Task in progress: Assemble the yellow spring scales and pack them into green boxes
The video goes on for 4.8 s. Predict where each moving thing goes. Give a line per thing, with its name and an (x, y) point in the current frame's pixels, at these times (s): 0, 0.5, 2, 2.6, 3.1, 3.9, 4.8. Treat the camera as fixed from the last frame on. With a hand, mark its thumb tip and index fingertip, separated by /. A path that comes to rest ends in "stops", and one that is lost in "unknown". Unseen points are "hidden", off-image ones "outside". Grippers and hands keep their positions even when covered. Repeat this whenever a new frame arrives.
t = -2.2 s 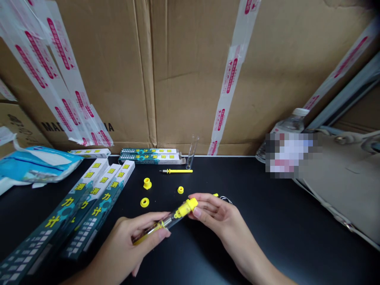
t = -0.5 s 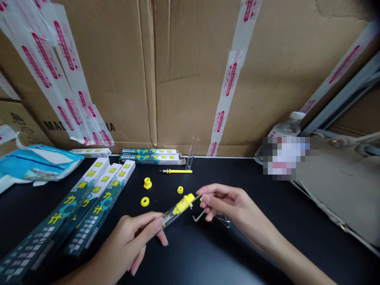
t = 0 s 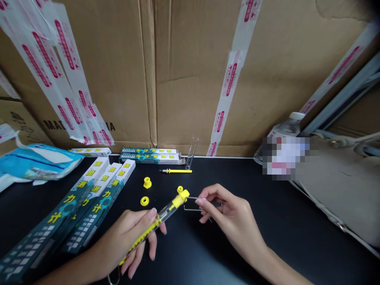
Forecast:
yellow spring scale with clear tube: (152, 228) (154, 230) (149, 234) (150, 237) (153, 245) (153, 252) (154, 253)
U-shaped metal wire handle: (197, 204) (199, 209) (199, 218) (196, 220) (197, 226) (200, 227) (196, 232)
left hand: (158, 208)/(163, 234) (158, 208)/(157, 245) (157, 210)/(151, 249) (155, 216)/(149, 246) (162, 221)/(155, 255) (163, 225)/(157, 266) (162, 233)/(156, 268)
right hand: (197, 200)/(200, 203) (200, 202)/(199, 206) (201, 211)/(205, 220) (199, 214)/(189, 205) (202, 219)/(185, 207) (208, 219)/(189, 216) (201, 222)/(184, 215)

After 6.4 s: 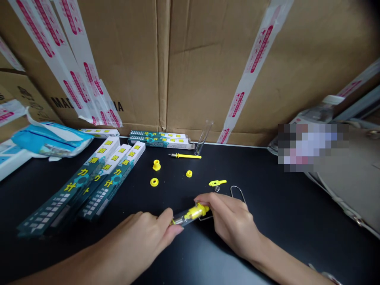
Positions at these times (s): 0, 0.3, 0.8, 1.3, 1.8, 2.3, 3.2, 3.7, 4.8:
yellow spring scale with clear tube: (166, 228) (167, 226) (167, 221) (165, 221) (166, 220) (165, 222) (160, 219) (159, 220) (163, 213)
U-shaped metal wire handle: (207, 214) (206, 216) (206, 203) (205, 200) (207, 196) (208, 203) (204, 199) (205, 201) (201, 183)
left hand: (174, 226)/(167, 229) (169, 231)/(172, 230) (178, 209)/(165, 234) (176, 205)/(164, 231) (176, 200)/(163, 229) (176, 204)/(163, 231) (172, 198)/(161, 229) (172, 195)/(162, 228) (179, 200)/(173, 221)
right hand: (215, 203)/(199, 206) (213, 204)/(198, 211) (203, 188)/(191, 192) (196, 200)/(193, 190) (196, 190)/(193, 197) (194, 201)/(191, 199) (195, 199)/(191, 203) (195, 199)/(194, 204) (206, 188)/(196, 184)

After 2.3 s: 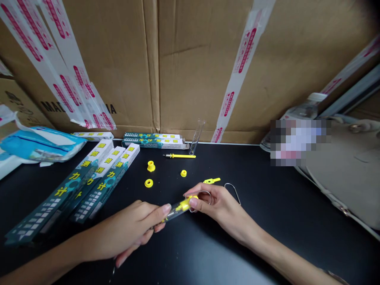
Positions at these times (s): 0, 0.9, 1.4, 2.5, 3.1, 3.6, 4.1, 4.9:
yellow spring scale with clear tube: (159, 222) (153, 220) (152, 221) (157, 214) (158, 222) (157, 223) (152, 225) (159, 217)
U-shaped metal wire handle: (201, 201) (197, 198) (198, 200) (194, 182) (198, 193) (196, 197) (194, 197) (189, 184)
left hand: (170, 204)/(157, 232) (165, 198)/(155, 230) (165, 195)/(156, 229) (172, 200)/(167, 221) (170, 210)/(163, 235) (165, 212)/(156, 241) (172, 207)/(159, 236) (169, 215)/(163, 219)
right hand: (186, 200)/(184, 198) (187, 197)/(185, 202) (187, 198)/(187, 203) (197, 187)/(189, 183) (189, 207)/(183, 196) (187, 208)/(179, 205) (187, 209)/(181, 213) (190, 202)/(191, 184)

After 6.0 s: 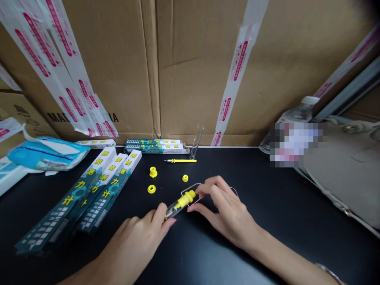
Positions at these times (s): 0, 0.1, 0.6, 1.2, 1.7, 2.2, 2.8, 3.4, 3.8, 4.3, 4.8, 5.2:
yellow spring scale with clear tube: (161, 219) (161, 219) (157, 211) (157, 211) (159, 215) (157, 210) (159, 214) (159, 214) (160, 212) (160, 213) (161, 213) (162, 215)
U-shaped metal wire handle: (192, 192) (193, 195) (193, 197) (192, 206) (198, 217) (195, 210) (199, 217) (200, 217) (198, 215) (199, 219) (200, 217) (200, 220)
left hand: (166, 216)/(160, 221) (168, 216)/(161, 218) (164, 213)/(165, 200) (155, 207)/(163, 200) (156, 213)/(170, 206) (158, 207)/(167, 200) (161, 213)/(172, 205) (164, 216)/(171, 204) (168, 213)/(172, 202) (158, 213)/(173, 203) (165, 214)/(172, 203) (167, 216)/(172, 204)
right hand: (192, 205)/(194, 196) (191, 207)/(189, 189) (195, 203)/(189, 195) (192, 203)/(190, 198) (192, 207)/(203, 212) (193, 201)/(187, 194) (195, 196)/(202, 217) (196, 202)/(198, 214) (196, 207)/(196, 206) (197, 205)/(203, 221) (195, 208)/(187, 203) (196, 215)/(186, 194)

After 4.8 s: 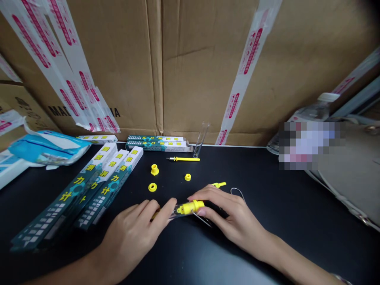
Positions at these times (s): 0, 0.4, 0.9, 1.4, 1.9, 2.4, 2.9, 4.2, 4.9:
yellow spring scale with clear tube: (161, 214) (162, 215) (165, 218) (165, 217) (165, 217) (163, 216) (152, 220) (153, 215) (149, 223)
U-shaped metal wire handle: (202, 219) (203, 223) (204, 230) (205, 229) (207, 229) (194, 232) (184, 226) (188, 226) (186, 238)
left hand: (166, 214)/(173, 203) (168, 217)/(173, 204) (168, 221)/(176, 209) (176, 224)/(175, 208) (177, 224)/(179, 204) (176, 222)/(175, 204) (162, 214)/(174, 202) (181, 210)/(182, 200) (187, 222)/(180, 216)
right hand: (198, 210)/(189, 204) (199, 217)/(189, 194) (197, 225)/(200, 221) (203, 226)/(194, 211) (202, 215)/(195, 222) (201, 211)/(199, 221) (189, 214)/(183, 212) (196, 203)/(189, 201) (190, 219)/(189, 218)

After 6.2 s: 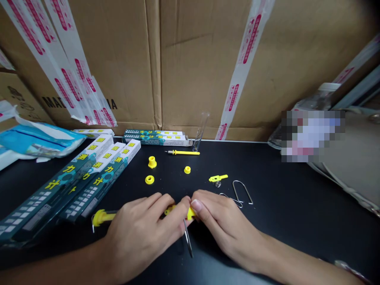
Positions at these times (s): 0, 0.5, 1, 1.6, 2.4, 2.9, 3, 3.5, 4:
U-shaped metal wire handle: (188, 239) (185, 241) (186, 235) (186, 238) (190, 236) (190, 245) (189, 242) (187, 236) (183, 224)
left hand: (186, 215)/(188, 203) (183, 212)/(185, 206) (189, 215)/(184, 200) (191, 218)/(183, 201) (189, 217)/(178, 212) (191, 222)/(189, 205) (189, 220)/(187, 209) (184, 212)/(183, 210) (179, 208)/(180, 195)
right hand: (193, 201)/(202, 226) (189, 211)/(198, 231) (192, 211)/(196, 224) (191, 216)/(195, 221) (196, 214)/(203, 229) (194, 212)/(206, 235) (193, 208)/(208, 234) (191, 212)/(196, 226) (183, 217)/(195, 216)

